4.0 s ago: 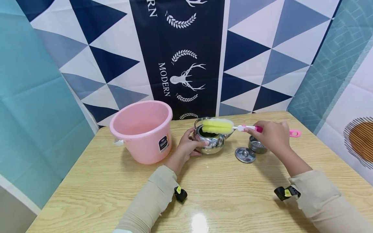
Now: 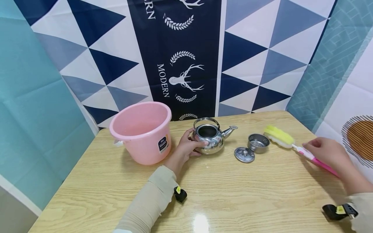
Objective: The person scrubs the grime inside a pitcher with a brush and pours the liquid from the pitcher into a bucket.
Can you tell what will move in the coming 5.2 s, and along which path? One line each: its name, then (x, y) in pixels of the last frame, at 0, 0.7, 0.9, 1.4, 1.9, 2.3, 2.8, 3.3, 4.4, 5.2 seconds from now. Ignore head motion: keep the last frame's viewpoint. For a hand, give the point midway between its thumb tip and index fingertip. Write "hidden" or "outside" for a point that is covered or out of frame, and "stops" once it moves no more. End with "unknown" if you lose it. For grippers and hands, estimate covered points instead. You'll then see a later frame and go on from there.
stainless steel teapot-style pitcher: (209, 139) (209, 139) (209, 139) (209, 140) (208, 139) (208, 139) (208, 138) (208, 138) (213, 126) (200, 110)
left hand: (208, 135) (207, 135) (206, 135) (199, 129) (203, 127) (203, 129) (203, 128) (205, 128) (206, 115) (191, 98)
right hand: (315, 145) (278, 136) (263, 138) (243, 137) (231, 130) (227, 131) (228, 128) (230, 127) (238, 108) (225, 94)

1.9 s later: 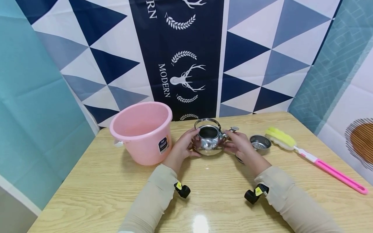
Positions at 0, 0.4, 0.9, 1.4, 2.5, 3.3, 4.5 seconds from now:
stainless steel teapot-style pitcher: (209, 140) (209, 140) (209, 139) (209, 139) (214, 127) (202, 111) (175, 96)
left hand: (204, 128) (204, 130) (204, 129) (206, 129) (207, 115) (192, 99) (165, 86)
right hand: (232, 131) (228, 132) (229, 129) (232, 128) (240, 109) (227, 94) (202, 81)

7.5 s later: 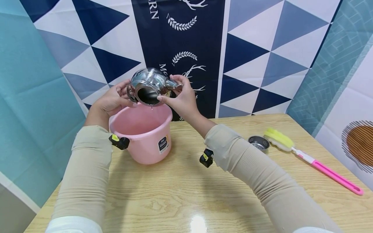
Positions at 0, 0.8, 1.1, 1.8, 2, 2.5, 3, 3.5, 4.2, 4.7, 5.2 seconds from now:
stainless steel teapot-style pitcher: (149, 87) (148, 85) (148, 84) (147, 83) (147, 81) (146, 79) (145, 74) (144, 72) (143, 66) (139, 65) (136, 67)
left hand: (140, 92) (141, 89) (140, 89) (141, 89) (140, 88) (138, 85) (137, 82) (137, 80) (137, 74) (135, 73) (131, 75)
right hand: (172, 86) (170, 86) (170, 86) (169, 86) (169, 85) (167, 83) (167, 79) (167, 77) (168, 73) (165, 74) (162, 76)

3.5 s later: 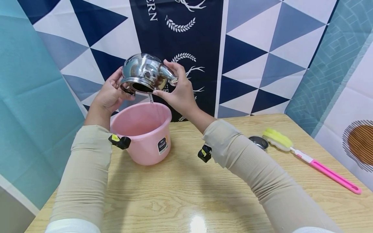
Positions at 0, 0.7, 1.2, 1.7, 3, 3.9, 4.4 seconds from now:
stainless steel teapot-style pitcher: (143, 73) (142, 68) (138, 67) (135, 68) (132, 76) (150, 84) (164, 92)
left hand: (136, 81) (136, 75) (134, 75) (130, 76) (129, 83) (142, 88) (152, 86)
right hand: (166, 78) (167, 74) (164, 76) (161, 78) (156, 85) (175, 82) (189, 80)

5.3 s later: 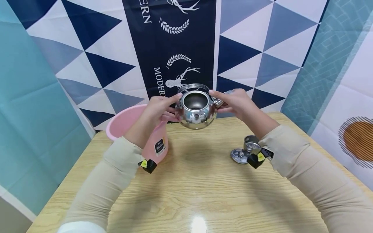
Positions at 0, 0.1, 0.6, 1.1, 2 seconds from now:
stainless steel teapot-style pitcher: (197, 109) (199, 111) (208, 126) (208, 136) (205, 141)
left hand: (186, 99) (189, 102) (199, 117) (201, 128) (198, 133)
right hand: (225, 92) (228, 95) (235, 112) (228, 126) (226, 130)

